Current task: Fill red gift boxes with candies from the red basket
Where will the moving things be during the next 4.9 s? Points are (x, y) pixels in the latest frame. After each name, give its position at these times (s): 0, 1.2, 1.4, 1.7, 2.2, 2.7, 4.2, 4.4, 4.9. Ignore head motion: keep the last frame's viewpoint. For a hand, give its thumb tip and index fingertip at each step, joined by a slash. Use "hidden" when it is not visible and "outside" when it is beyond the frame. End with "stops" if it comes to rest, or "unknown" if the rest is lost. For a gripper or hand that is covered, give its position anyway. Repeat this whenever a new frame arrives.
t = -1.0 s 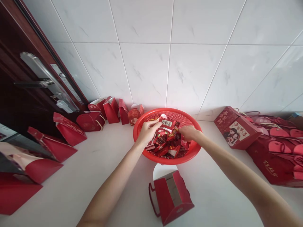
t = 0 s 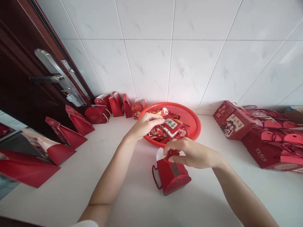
red gift box with red cord handles: (172, 173) (178, 181) (178, 181) (179, 181) (176, 180) (176, 182) (171, 178) (173, 178) (178, 178)
bunch of red candy packets with white label: (170, 127) (173, 165) (175, 169) (178, 181) (179, 178) hidden hidden hidden hidden
dark red candy packet: (173, 154) (175, 186) (175, 186) hidden hidden hidden hidden hidden hidden
left hand: (167, 120)/(165, 126) (178, 153)/(172, 164) (177, 154)/(168, 168) (176, 170)/(182, 172) (172, 170)/(171, 169) (173, 163)/(169, 169) (171, 172)/(170, 174) (172, 173)/(174, 172) (162, 173)/(167, 153)
right hand: (171, 159)/(166, 161) (191, 179)/(188, 172) (193, 186)/(190, 173) (196, 185)/(183, 170) (192, 173)/(190, 171) (194, 213)/(185, 197) (185, 171)/(183, 162) (187, 170)/(187, 161) (181, 171)/(176, 166)

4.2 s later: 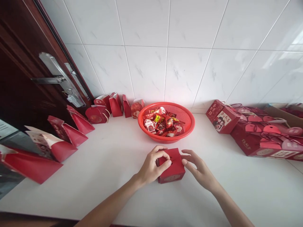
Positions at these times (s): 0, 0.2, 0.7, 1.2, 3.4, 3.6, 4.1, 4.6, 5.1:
red gift box with red cord handles: (170, 166) (171, 166) (176, 164) (183, 167) hidden hidden hidden hidden hidden
red gift box with gold rope handles: (98, 114) (98, 114) (98, 114) (98, 114) (98, 114) (98, 114) (99, 114) (121, 145) (165, 162)
left hand: (169, 160)/(169, 163) (171, 161)/(173, 161) (162, 163)/(166, 145) (175, 149)/(177, 143) (55, 111)/(58, 107) unknown

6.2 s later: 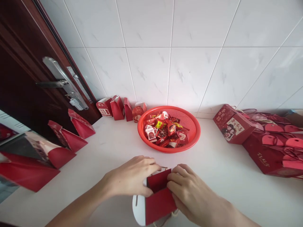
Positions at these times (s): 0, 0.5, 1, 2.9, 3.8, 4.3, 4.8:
red gift box with gold rope handles: (159, 197) (166, 197) (167, 194) (166, 189) stops
red and gold candy packet: hidden hidden hidden (185, 113) (175, 116) (178, 119) (178, 119)
right hand: (172, 193)/(172, 199) (176, 190)/(176, 205) (177, 207)/(166, 196) (183, 113)/(185, 111) (178, 114)/(180, 113) (182, 114)/(183, 114) (182, 115)/(182, 115)

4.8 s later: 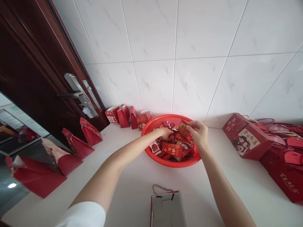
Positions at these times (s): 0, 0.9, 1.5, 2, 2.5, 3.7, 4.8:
red candy packet with large black character: hidden hidden (170, 130) (168, 133) (172, 132) (170, 127) (177, 124)
right hand: (187, 125)/(187, 125) (189, 125)/(189, 125) (190, 125)/(189, 125) (187, 128)/(186, 124) (185, 131)/(188, 126) (177, 130)/(176, 125) (178, 127)/(179, 124)

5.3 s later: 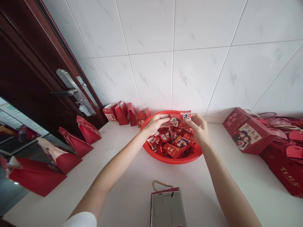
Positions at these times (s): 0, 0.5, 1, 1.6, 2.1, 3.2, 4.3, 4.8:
red candy packet with large black character: (186, 118) (187, 118) (188, 119) (190, 119) (189, 120) (191, 120) (197, 118) (195, 119)
red and white candy packet with white ends: hidden hidden (165, 126) (169, 126) (170, 125) (176, 123) (183, 119) (181, 121)
left hand: (171, 119)/(171, 119) (165, 120)/(167, 118) (164, 129)/(167, 128) (164, 123)/(166, 125) (163, 122)/(164, 123) (168, 122)/(168, 120) (164, 139)/(166, 138) (168, 135)/(162, 137)
right hand: (185, 118)/(188, 119) (186, 118)/(189, 116) (185, 121)/(185, 117) (187, 121)/(186, 118) (185, 122)/(186, 117) (182, 124)/(186, 113) (188, 119)/(194, 113) (186, 120)/(192, 114)

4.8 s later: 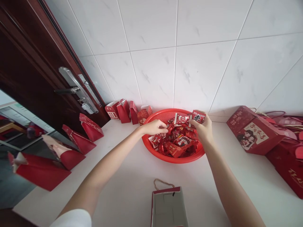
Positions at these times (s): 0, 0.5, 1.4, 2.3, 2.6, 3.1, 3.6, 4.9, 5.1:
red candy packet with large black character: (198, 117) (198, 117) (190, 146) (183, 134) (184, 132) (196, 128) (200, 127) (193, 128) (193, 128)
red and white candy packet with white ends: (183, 119) (180, 119) (176, 149) (171, 139) (170, 135) (178, 132) (181, 133) (177, 134) (177, 134)
red patterned candy packet: (169, 131) (169, 160) (167, 178) (168, 150) (170, 147) (172, 142) (176, 144) (173, 146) (173, 147)
left hand: (169, 133)/(164, 136) (159, 160)/(163, 167) (164, 161)/(168, 168) (159, 139)/(172, 143) (166, 141)/(175, 141) (177, 137)/(179, 132) (178, 139)/(180, 132) (173, 146)/(180, 132) (173, 146)/(180, 133)
right hand: (188, 119)/(194, 112) (187, 119)/(192, 110) (174, 158)/(172, 143) (170, 147)/(173, 135) (171, 144)/(177, 135) (179, 134)/(183, 126) (182, 137)/(186, 127) (177, 139)/(181, 127) (178, 141)/(181, 127)

